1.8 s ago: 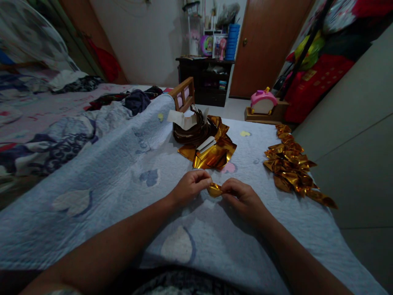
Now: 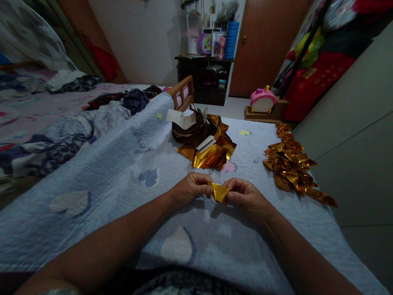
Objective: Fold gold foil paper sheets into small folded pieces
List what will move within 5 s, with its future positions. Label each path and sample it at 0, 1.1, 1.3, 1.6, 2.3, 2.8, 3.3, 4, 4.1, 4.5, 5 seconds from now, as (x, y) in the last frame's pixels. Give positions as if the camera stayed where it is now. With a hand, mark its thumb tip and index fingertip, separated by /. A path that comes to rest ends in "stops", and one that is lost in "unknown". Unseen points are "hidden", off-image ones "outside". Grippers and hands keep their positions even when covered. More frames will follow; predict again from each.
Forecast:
left hand: (215, 190)/(215, 193) (217, 193)/(217, 191) (218, 192)/(217, 192) (218, 190)/(217, 192) (220, 195)/(219, 190) (220, 192)/(218, 192) (214, 184)/(216, 184) stops
right hand: (228, 196)/(227, 194) (226, 195)/(219, 195) (224, 193)/(220, 197) (223, 191)/(221, 197) (222, 191)/(224, 195) (222, 189)/(223, 192) (225, 192)/(224, 190) (225, 192)/(226, 190) (226, 192)/(226, 190) (225, 193)/(225, 191) (224, 192)/(224, 186)

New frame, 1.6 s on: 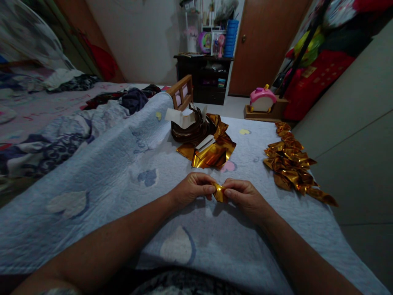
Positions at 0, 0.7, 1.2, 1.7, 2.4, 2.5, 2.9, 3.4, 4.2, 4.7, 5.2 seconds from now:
small folded gold foil piece: (219, 193) (220, 196) (221, 194) (219, 188) (220, 189) (221, 188) (220, 190) (221, 189) (221, 184) stops
left hand: (218, 190)/(217, 191) (220, 194)/(218, 190) (220, 192)/(218, 191) (214, 184)/(215, 184) (217, 186)/(216, 186) (217, 186)/(217, 187) (218, 187)/(216, 187) (219, 188)/(216, 186) (210, 188)/(219, 187) (216, 190)/(220, 177) (217, 191)/(221, 181)
right hand: (223, 191)/(221, 197) (222, 191)/(224, 194) (222, 188)/(223, 192) (225, 191)/(224, 189) (225, 192)/(225, 189) (226, 192)/(226, 189) (225, 193)/(225, 190) (224, 191)/(224, 186) (225, 186)/(229, 184) (231, 182)/(231, 183) (229, 181)/(231, 184)

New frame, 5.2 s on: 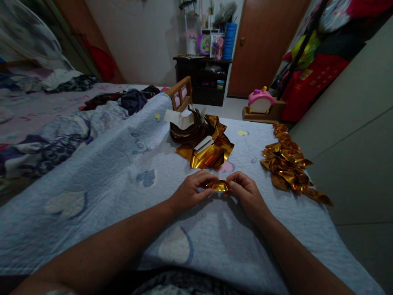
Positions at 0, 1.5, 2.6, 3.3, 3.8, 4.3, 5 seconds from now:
left hand: (215, 191)/(219, 182) (217, 192)/(220, 183) (218, 194)/(221, 185) (213, 184)/(214, 169) (212, 188)/(209, 186) (211, 189)/(211, 185) (213, 187)/(212, 189)
right hand: (227, 181)/(229, 185) (222, 187)/(221, 189) (220, 187)/(218, 194) (222, 190)/(219, 190) (225, 188)/(225, 195) stops

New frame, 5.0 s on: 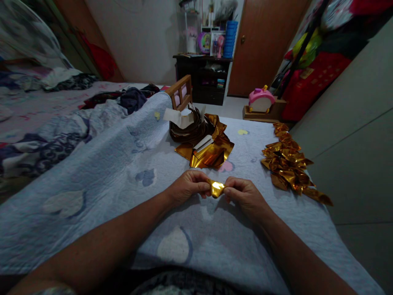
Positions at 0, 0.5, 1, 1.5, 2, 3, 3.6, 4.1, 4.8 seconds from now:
left hand: (212, 187)/(212, 188) (213, 186)/(211, 186) (214, 187)/(211, 182) (212, 187)/(213, 185) (210, 188)/(216, 191) (215, 186)/(219, 180) stops
right hand: (222, 189)/(225, 195) (221, 188)/(225, 193) (221, 189)/(225, 188) (225, 182)/(226, 183) (226, 180)/(228, 178) (225, 182)/(226, 187) (223, 185)/(224, 188) (222, 187)/(222, 192) (226, 181)/(225, 189)

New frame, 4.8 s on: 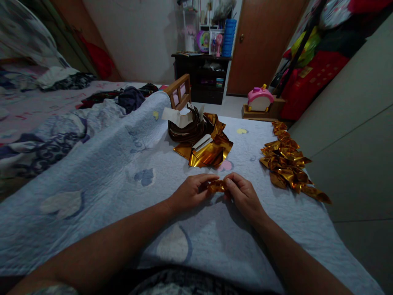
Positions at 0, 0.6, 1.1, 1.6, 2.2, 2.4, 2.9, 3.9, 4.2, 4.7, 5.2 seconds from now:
left hand: (214, 191)/(220, 179) (208, 190)/(220, 186) (207, 189)/(219, 181) (209, 189)/(217, 174) (214, 191)/(213, 186) (213, 191)/(212, 189) (210, 191)/(211, 189) (209, 192)/(210, 187) (210, 191)/(210, 188) (212, 191)/(210, 189) (212, 188)/(209, 185)
right hand: (225, 179)/(224, 188) (221, 186)/(222, 192) (224, 184)/(221, 185) (224, 185)/(223, 190) (223, 191)/(216, 190) (221, 193)/(216, 194) (224, 191)/(221, 190) (224, 192)/(224, 191) (223, 195)/(222, 192) (222, 194)/(222, 191) (223, 191)/(222, 190)

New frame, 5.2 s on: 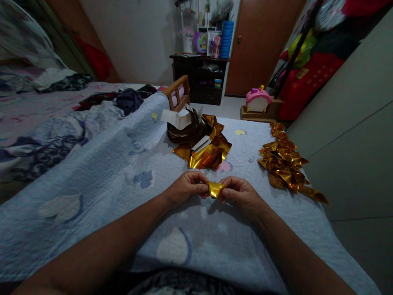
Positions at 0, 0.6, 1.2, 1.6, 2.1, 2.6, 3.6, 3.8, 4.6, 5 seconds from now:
small folded gold foil piece: (215, 189) (214, 190) (214, 190) (214, 190) (215, 187) (214, 187) (215, 183) (215, 181) (218, 183) (230, 173)
left hand: (211, 189)/(208, 187) (212, 190)/(207, 186) (212, 187)/(207, 184) (213, 188)/(208, 185) (213, 188)/(209, 183) (213, 186)/(207, 182) (213, 187)/(210, 176) (209, 187)/(211, 183) (206, 185)/(209, 189) (206, 185)/(213, 180)
right hand: (222, 192)/(221, 191) (218, 192)/(220, 191) (218, 191)/(220, 190) (217, 191)/(221, 189) (217, 187)/(221, 184) (217, 186)/(220, 184) (220, 186)/(225, 181) (222, 186)/(224, 178) (224, 179)/(228, 183) (238, 171)/(242, 175)

